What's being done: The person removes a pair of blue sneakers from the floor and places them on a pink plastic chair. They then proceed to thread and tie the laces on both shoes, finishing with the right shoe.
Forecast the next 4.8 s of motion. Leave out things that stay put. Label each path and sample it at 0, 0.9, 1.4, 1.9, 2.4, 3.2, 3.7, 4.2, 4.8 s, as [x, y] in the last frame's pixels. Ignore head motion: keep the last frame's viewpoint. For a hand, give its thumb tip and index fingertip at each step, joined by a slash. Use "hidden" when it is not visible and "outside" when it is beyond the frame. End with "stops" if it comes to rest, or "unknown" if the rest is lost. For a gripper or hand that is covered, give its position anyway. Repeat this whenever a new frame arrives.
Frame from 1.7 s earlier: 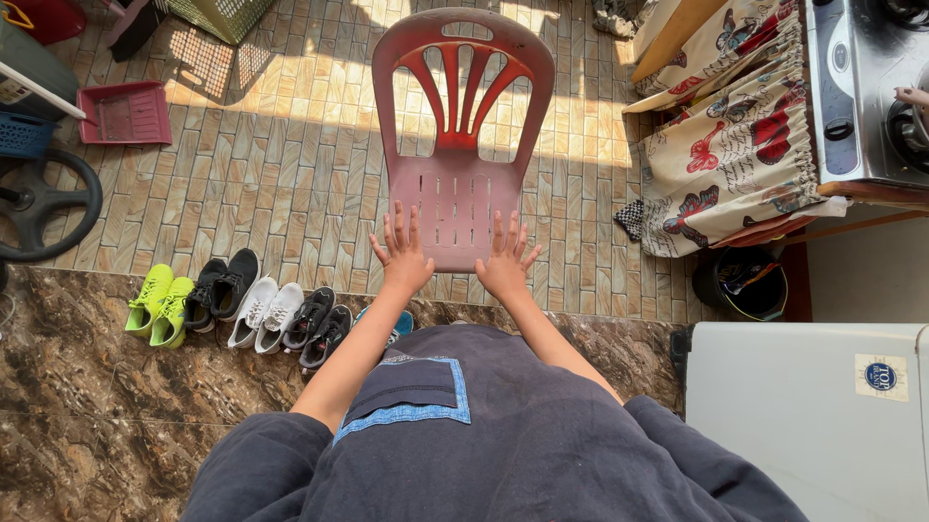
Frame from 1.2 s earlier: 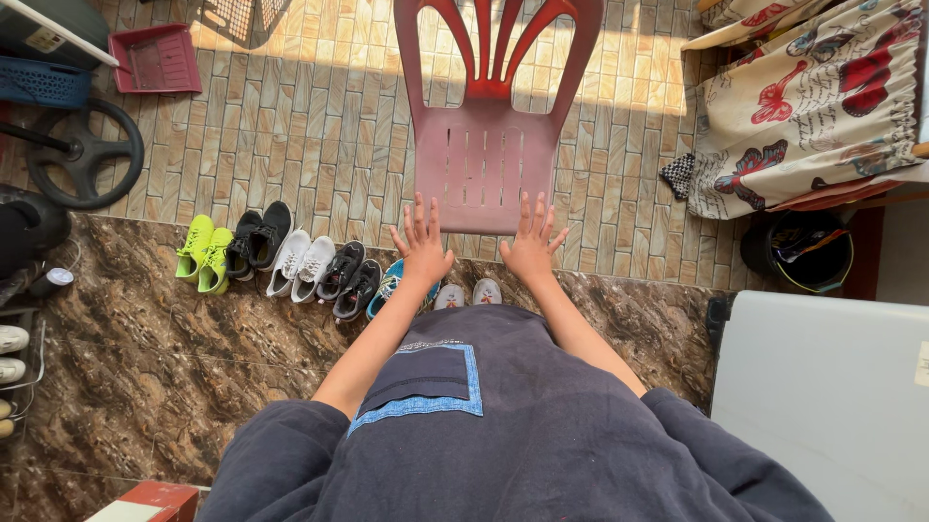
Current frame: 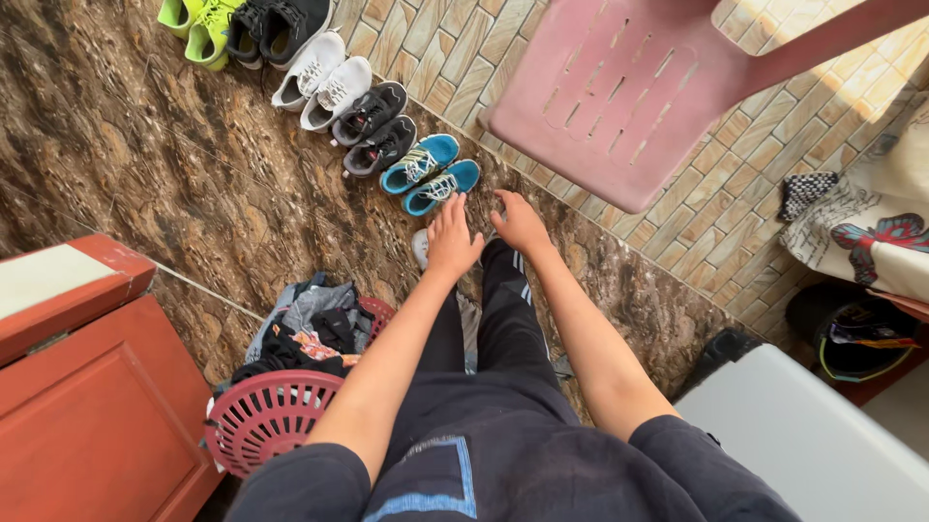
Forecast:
blue sneaker: [420, 162] [440, 182] [433, 190] [418, 207] [528, 169] [550, 124] [557, 120] stops
blue sneaker: [441, 187] [467, 203] [460, 208] [466, 238] [582, 200] [594, 163] [599, 161] [599, 161] [583, 168]
white shoelace: [443, 186] [443, 186] [451, 191] [481, 252] [607, 220] [615, 153] [612, 152] [592, 158] [583, 165]
left hand: [482, 238]/[460, 194] [442, 213]/[427, 197] [428, 194]/[427, 196] [423, 217]/[427, 218] [537, 183]/[538, 180] [541, 160]/[543, 155] [571, 183]/[583, 171] [560, 184]/[568, 177] [532, 173]/[546, 132]
right hand: [494, 217]/[498, 195] [448, 220]/[470, 207] [453, 221]/[463, 204] [468, 265]/[480, 231] [576, 232]/[593, 197] [589, 187]/[595, 169] [601, 180]/[602, 177] [581, 181]/[583, 180] [555, 206]/[591, 196]

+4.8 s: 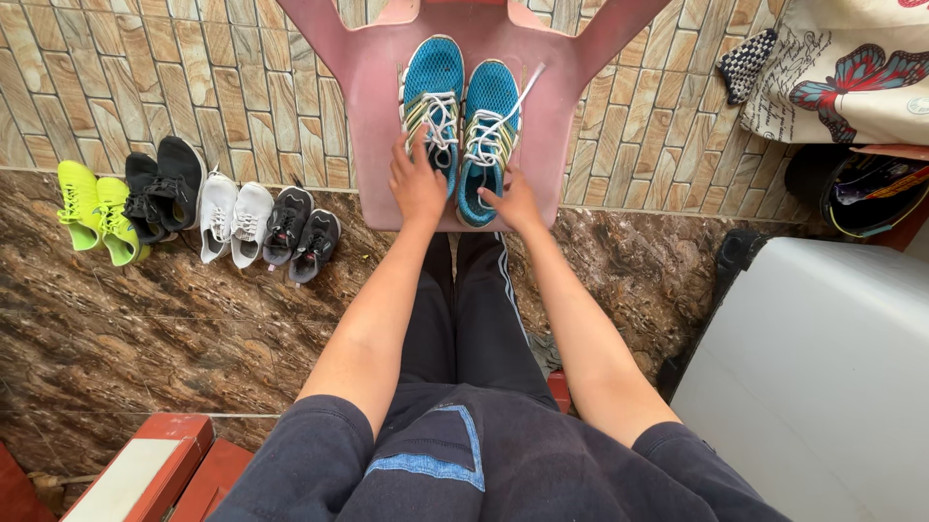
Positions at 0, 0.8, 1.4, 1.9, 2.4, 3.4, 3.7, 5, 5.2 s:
blue sneaker: [431, 115] [406, 126] stops
blue sneaker: [486, 141] [492, 141] [492, 141] [492, 141] [492, 146] [492, 146] [493, 144] [495, 182] [522, 213]
white shoelace: [488, 135] [498, 131] [488, 137] [497, 142] [497, 143] [493, 145] [492, 142] [494, 165] [515, 178]
left hand: [436, 177]/[424, 133] [482, 183]/[492, 151] [466, 178]/[467, 186] [482, 168]/[482, 154] [476, 167]/[472, 160] [478, 182]/[481, 141] [479, 181]/[485, 150] [463, 218]/[452, 167] [484, 236]/[471, 185]
right hand: [481, 190]/[513, 159] [490, 165]/[494, 168] [507, 155]/[508, 143] [506, 162]/[512, 159] [550, 159]/[535, 162] [513, 156]/[506, 167] [501, 167]/[504, 167] [548, 207]/[545, 202] [530, 257]/[558, 225]

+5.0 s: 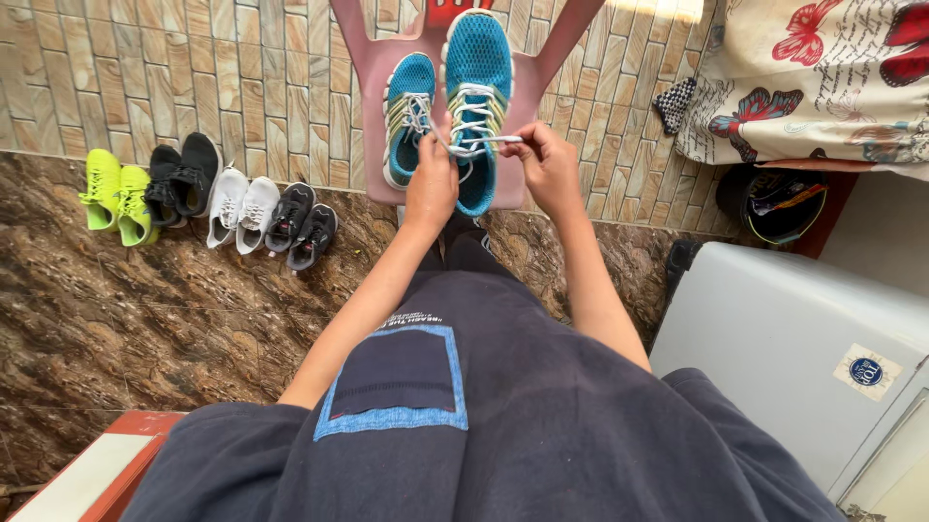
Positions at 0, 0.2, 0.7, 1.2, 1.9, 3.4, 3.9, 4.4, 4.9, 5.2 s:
blue sneaker: [475, 112] [492, 120] [499, 135] [489, 140] [450, 106] [503, 115] [518, 132] [540, 142] [533, 133] [520, 129]
white shoelace: [475, 123] [489, 129] [499, 146] [494, 153] [468, 130] [523, 148] [533, 149] [552, 178] [548, 163] [539, 172]
left hand: [451, 163]/[445, 117] [467, 166]/[458, 121] [456, 174]/[455, 123] [451, 175]/[454, 124] [425, 145]/[414, 92] [501, 189]/[464, 120] [515, 199]/[482, 119] [515, 205]/[490, 124] [509, 198]/[483, 120] [501, 188]/[474, 113]
right hand: [512, 141]/[510, 138] [500, 171]/[519, 148] [526, 180]/[528, 179] [553, 171]/[549, 160] [567, 192]/[587, 170] [520, 197]/[529, 171] [521, 190]/[542, 182] [573, 217]/[578, 227] [533, 198]/[539, 214] [601, 209]/[594, 229]

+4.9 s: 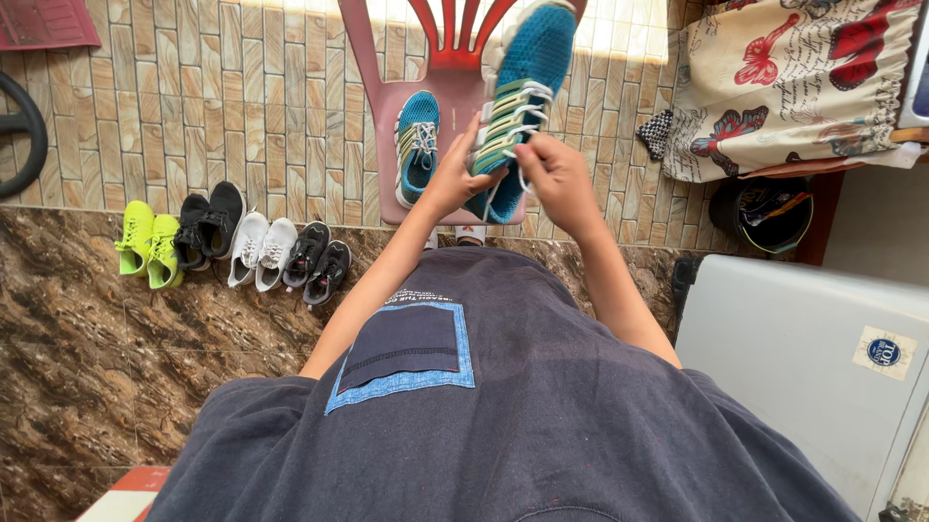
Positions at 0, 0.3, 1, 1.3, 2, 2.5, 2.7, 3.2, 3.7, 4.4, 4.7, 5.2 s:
blue sneaker: [518, 112] [507, 110] [516, 122] [506, 114] [487, 111] [477, 108] [468, 114] [483, 108] [487, 104] [493, 113] [494, 110] [484, 114]
white shoelace: [530, 119] [523, 126] [526, 129] [525, 117] [506, 114] [490, 107] [473, 117] [488, 109] [491, 106] [500, 115] [503, 109] [495, 112]
left hand: [502, 176]/[476, 111] [495, 167]/[468, 107] [497, 180]/[476, 116] [496, 179]/[462, 108] [496, 166]/[443, 110] [479, 158]/[440, 118] [457, 156]/[439, 117] [483, 154]/[458, 104] [485, 138]/[468, 103] [494, 167]/[469, 116] [492, 169]/[469, 107] [482, 168]/[458, 115]
right hand: [520, 150]/[527, 168] [578, 152]/[575, 174] [516, 157]/[507, 174] [505, 157]/[524, 161] [494, 148]/[510, 162] [495, 167]/[484, 168] [492, 189]/[498, 192] [498, 139]/[504, 137] [503, 135]/[506, 133] [522, 128]/[530, 130] [536, 117]/[538, 111] [542, 106]/[548, 98]

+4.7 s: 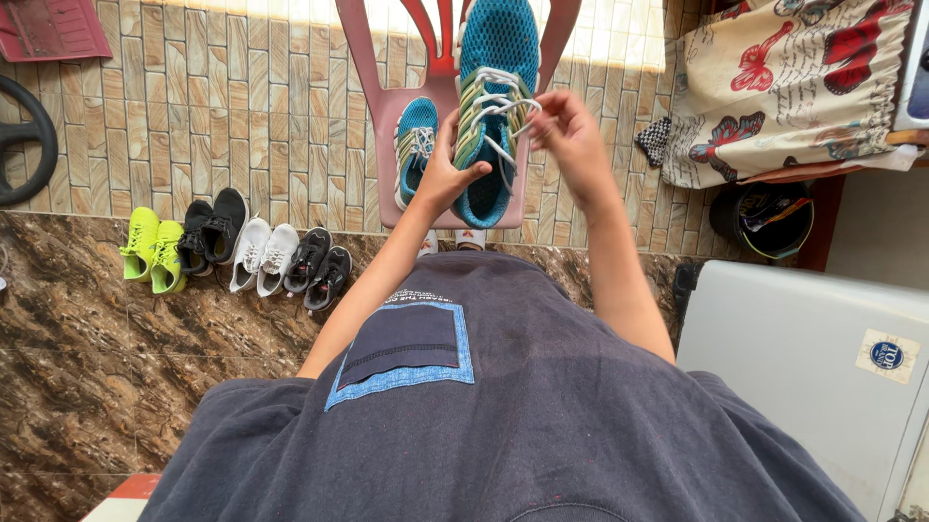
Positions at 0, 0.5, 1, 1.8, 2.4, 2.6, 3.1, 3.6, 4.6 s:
blue sneaker: [492, 109] [482, 113] [465, 116] [461, 104] [455, 102] [461, 105] [460, 106] [478, 105] [490, 116]
white shoelace: [501, 107] [492, 110] [476, 119] [474, 113] [471, 115] [470, 112] [473, 112] [482, 99] [500, 118]
left hand: [490, 167]/[467, 107] [480, 166]/[456, 115] [458, 163]/[441, 120] [465, 161]/[435, 107] [459, 162]/[426, 103] [472, 159]/[434, 101] [478, 161]/[440, 97] [489, 161]/[455, 96] [488, 182]/[458, 111]
right hand: [534, 115]/[535, 109] [539, 104]/[545, 96] [513, 134]/[525, 109] [479, 131]/[484, 121] [525, 122]/[523, 108] [521, 115]/[507, 104] [518, 120]/[499, 107] [495, 101]/[493, 108] [560, 92]/[574, 99]

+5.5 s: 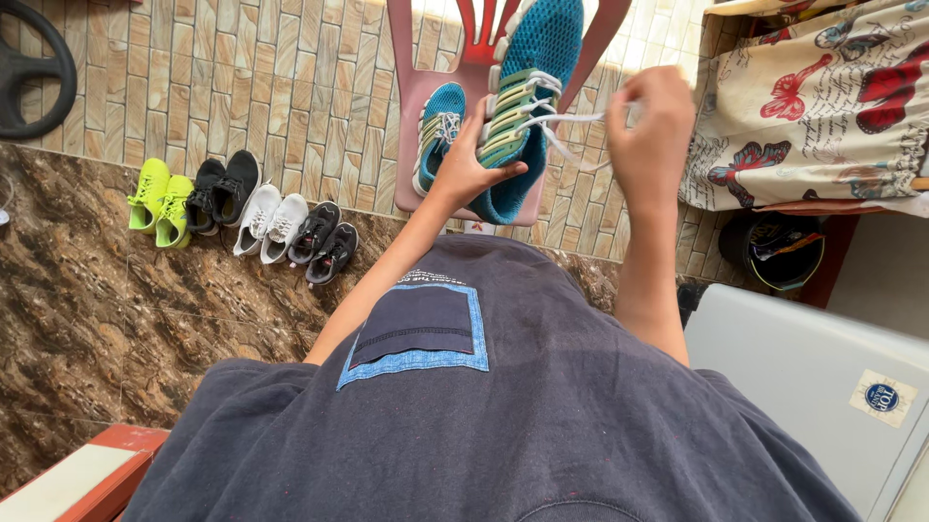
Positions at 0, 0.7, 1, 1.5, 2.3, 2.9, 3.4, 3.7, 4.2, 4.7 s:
blue sneaker: [524, 110] [535, 137] [516, 103] [539, 101] [539, 118] [537, 133] [534, 121] [524, 112] [526, 115] [519, 110]
white shoelace: [546, 113] [562, 126] [531, 108] [547, 80] [547, 102] [533, 126] [544, 120] [535, 116] [541, 119] [540, 125]
left hand: [529, 171]/[491, 91] [537, 191]/[507, 116] [508, 161]/[481, 96] [533, 164]/[506, 90] [526, 189]/[502, 101] [534, 195]/[505, 112] [531, 181]/[502, 102] [522, 170]/[491, 95] [525, 176]/[488, 94] [512, 166]/[485, 90]
right hand: [620, 83]/[628, 86] [610, 67]/[603, 68] [596, 139]/[595, 144] [540, 103]/[538, 96] [518, 137]/[528, 129] [512, 142]/[533, 151] [524, 138]/[557, 132] [538, 129]/[541, 153] [551, 152]/[569, 117] [589, 156]/[597, 184]

